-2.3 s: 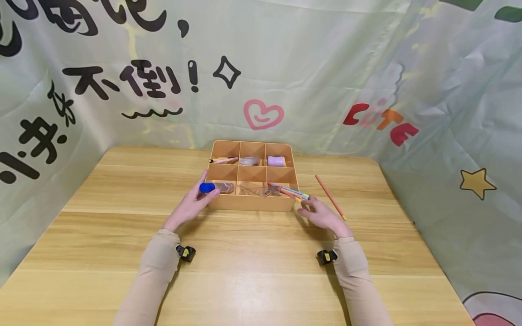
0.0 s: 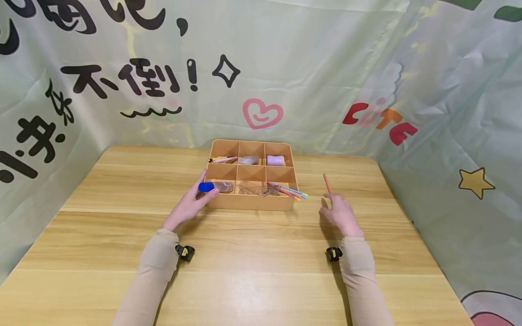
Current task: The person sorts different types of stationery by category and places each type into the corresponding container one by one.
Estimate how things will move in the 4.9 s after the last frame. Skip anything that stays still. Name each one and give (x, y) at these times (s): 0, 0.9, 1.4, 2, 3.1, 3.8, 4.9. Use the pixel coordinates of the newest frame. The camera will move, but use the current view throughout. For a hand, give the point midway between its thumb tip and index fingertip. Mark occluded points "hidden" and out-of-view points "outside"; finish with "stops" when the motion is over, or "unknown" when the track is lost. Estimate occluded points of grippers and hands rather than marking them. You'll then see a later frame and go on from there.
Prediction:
red pencil with yellow end: (329, 192) (326, 193) (325, 194) (313, 199) (314, 203) (316, 185) (318, 176)
right hand: (328, 202) (330, 211) (329, 213) (329, 213) (326, 214) (333, 204) (336, 181)

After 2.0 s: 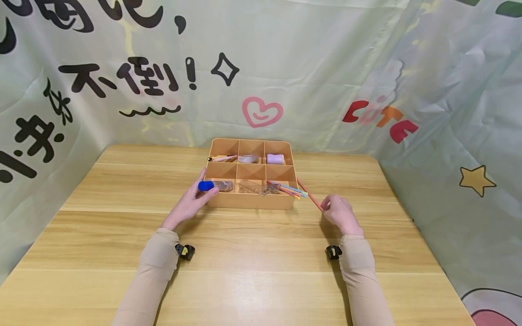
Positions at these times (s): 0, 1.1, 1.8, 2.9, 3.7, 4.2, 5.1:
red pencil with yellow end: (312, 198) (314, 202) (316, 183) (318, 174) (324, 171) (324, 167) (311, 175)
right hand: (329, 211) (326, 213) (333, 203) (336, 179) (342, 176) (342, 175) (330, 180)

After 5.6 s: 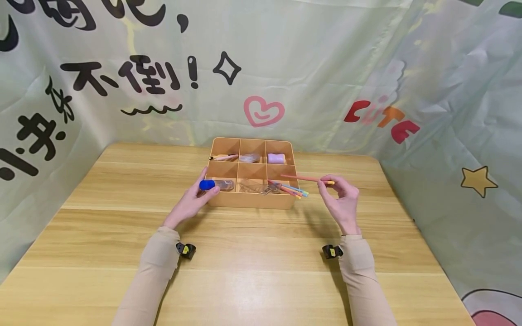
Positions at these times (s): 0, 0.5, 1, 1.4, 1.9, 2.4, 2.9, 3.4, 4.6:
red pencil with yellow end: (308, 178) (302, 183) (296, 186) stops
right hand: (326, 182) (321, 183) (315, 186) (310, 188) stops

